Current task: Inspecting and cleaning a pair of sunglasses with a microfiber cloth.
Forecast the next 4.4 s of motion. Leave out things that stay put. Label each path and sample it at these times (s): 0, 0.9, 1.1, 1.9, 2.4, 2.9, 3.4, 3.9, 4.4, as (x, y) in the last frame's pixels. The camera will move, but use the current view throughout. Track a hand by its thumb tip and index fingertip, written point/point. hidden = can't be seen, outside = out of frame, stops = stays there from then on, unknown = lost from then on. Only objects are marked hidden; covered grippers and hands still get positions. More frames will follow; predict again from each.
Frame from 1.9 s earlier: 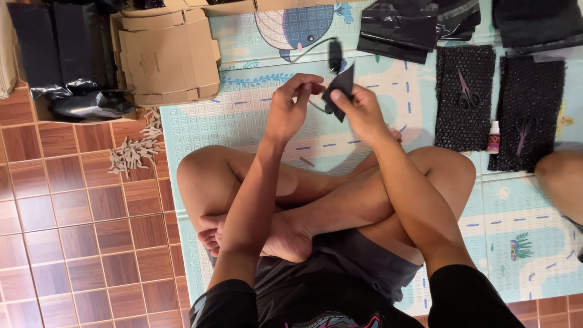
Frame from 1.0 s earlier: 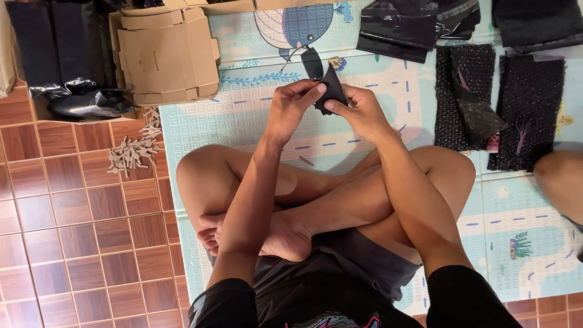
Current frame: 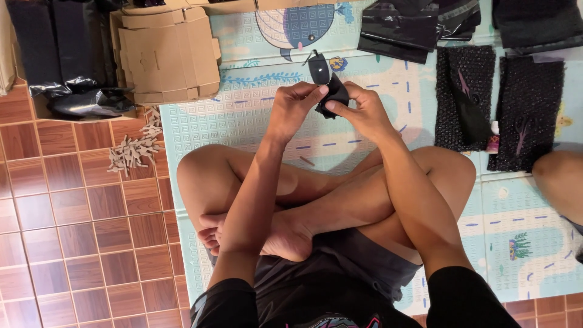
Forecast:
black sunglasses: (323, 86) (324, 85) (321, 82) (322, 83) (305, 83) (268, 70) (248, 62) (288, 84) (313, 91)
black microfiber cloth: (335, 96) (336, 99) (335, 94) (332, 100) (312, 112) (322, 107) (346, 99) (355, 82) (346, 80)
left hand: (326, 91)/(325, 91) (326, 86)/(328, 97) (324, 84)/(327, 94) (324, 85)/(325, 88) (305, 77)/(312, 88) (266, 63)/(276, 79) (244, 60)/(259, 73) (291, 79)/(295, 93) (316, 94)/(317, 107)
right hand: (326, 104)/(331, 106) (324, 100)/(334, 118) (324, 101)/(330, 112) (321, 101)/(331, 114) (309, 120)/(315, 119) (318, 115)/(323, 115) (343, 112)/(349, 111) (370, 76)/(369, 86) (367, 73)/(355, 78)

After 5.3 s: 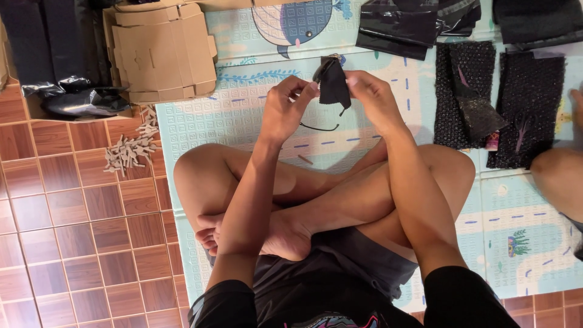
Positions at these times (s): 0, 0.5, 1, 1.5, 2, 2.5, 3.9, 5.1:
black sunglasses: (312, 87) (326, 97) (292, 75) (267, 70) (310, 96) (315, 99) (307, 94) (285, 77)
black microfiber cloth: (333, 82) (343, 89) (353, 79) (375, 74) (338, 96) (339, 96) (336, 103) (361, 97)
left hand: (315, 84)/(315, 95) (328, 98)/(326, 108) (294, 73)/(299, 85) (262, 66)/(273, 85) (313, 98)/(307, 109) (317, 103)/(313, 112) (307, 91)/(306, 103) (282, 76)/(289, 84)
right hand: (351, 78)/(340, 77) (350, 80)/(351, 83) (356, 72)/(358, 72) (397, 62)/(385, 76) (356, 76)/(349, 85) (344, 83)/(341, 91) (340, 101)/(335, 101) (359, 84)/(365, 106)

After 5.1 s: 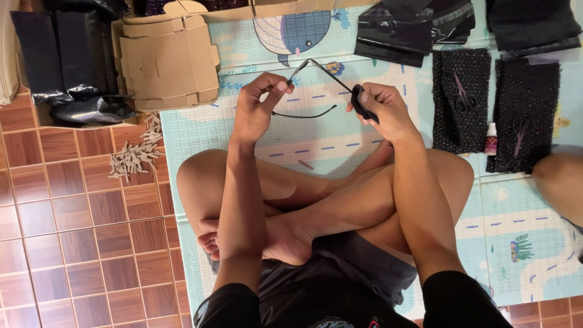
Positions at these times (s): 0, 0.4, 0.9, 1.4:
black sunglasses: (288, 84) (265, 70) (302, 81) (326, 90)
black microfiber cloth: (362, 103) (365, 81) (360, 80) (341, 87)
left hand: (285, 83)/(291, 91) (261, 66)/(272, 76) (304, 81)/(306, 85) (328, 100)/(326, 97)
right hand: (360, 90)/(367, 111) (373, 73)/(374, 78) (376, 70)/(367, 78) (354, 82)/(349, 86)

